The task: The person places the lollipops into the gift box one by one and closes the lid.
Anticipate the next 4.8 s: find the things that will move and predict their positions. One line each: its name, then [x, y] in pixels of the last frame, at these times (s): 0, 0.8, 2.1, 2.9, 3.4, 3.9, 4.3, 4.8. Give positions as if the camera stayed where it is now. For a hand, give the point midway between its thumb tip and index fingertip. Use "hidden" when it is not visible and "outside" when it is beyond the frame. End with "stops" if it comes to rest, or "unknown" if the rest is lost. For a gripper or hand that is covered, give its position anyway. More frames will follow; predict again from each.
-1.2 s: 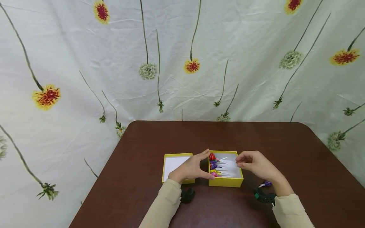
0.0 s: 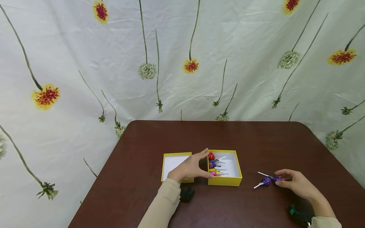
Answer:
purple lollipop: [273, 178] [274, 176] [271, 164] [266, 160] [261, 157] [254, 155] [247, 152] [236, 151]
right hand: [266, 177] [266, 177] [264, 161] [261, 157] [254, 153] [247, 152] [238, 148] [226, 148]

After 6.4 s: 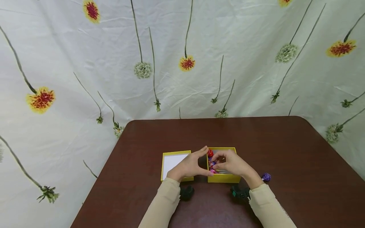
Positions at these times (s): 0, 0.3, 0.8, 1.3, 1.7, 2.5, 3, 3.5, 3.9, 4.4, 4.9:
purple lollipop: [265, 178] [265, 178] [265, 178] [265, 178] [265, 178] [264, 178] [264, 178] [265, 176] [264, 175] [264, 171] [265, 164]
right hand: [205, 166] [205, 166] [206, 166] [212, 161] [229, 158] [256, 174] [258, 176] [257, 175] [257, 173] [257, 170] [256, 160]

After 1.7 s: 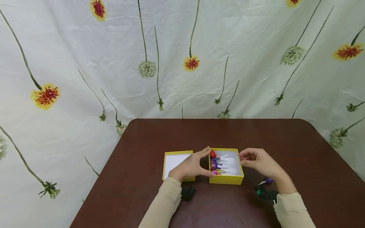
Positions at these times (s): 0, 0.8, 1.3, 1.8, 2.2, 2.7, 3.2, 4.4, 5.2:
purple lollipop: [266, 182] [267, 180] [267, 181] [268, 179] [267, 177] [267, 173] [268, 166] [261, 156] [253, 155]
right hand: [232, 160] [258, 176] [261, 178] [260, 178] [259, 175] [259, 172] [259, 162] [250, 151] [241, 151]

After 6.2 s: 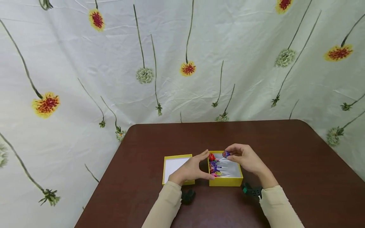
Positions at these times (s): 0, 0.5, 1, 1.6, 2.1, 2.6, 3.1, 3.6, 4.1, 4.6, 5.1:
purple lollipop: [227, 155] [218, 158] [214, 160] [214, 160] [214, 160] [215, 161] hidden hidden hidden hidden hidden
right hand: [219, 155] [209, 158] [205, 160] [206, 159] [206, 159] [207, 158] [191, 160] [181, 171] [183, 175] stops

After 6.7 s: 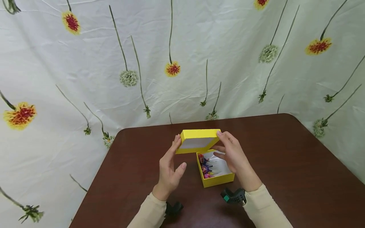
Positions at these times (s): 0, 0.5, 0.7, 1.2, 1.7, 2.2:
yellow gift box lid: [198, 141] [201, 142] [205, 142] [210, 151] [214, 161] hidden
left hand: [176, 150] [180, 149] [182, 149] [190, 159] [196, 171] unknown
right hand: [208, 136] [212, 137] [214, 140] [216, 153] [219, 162] unknown

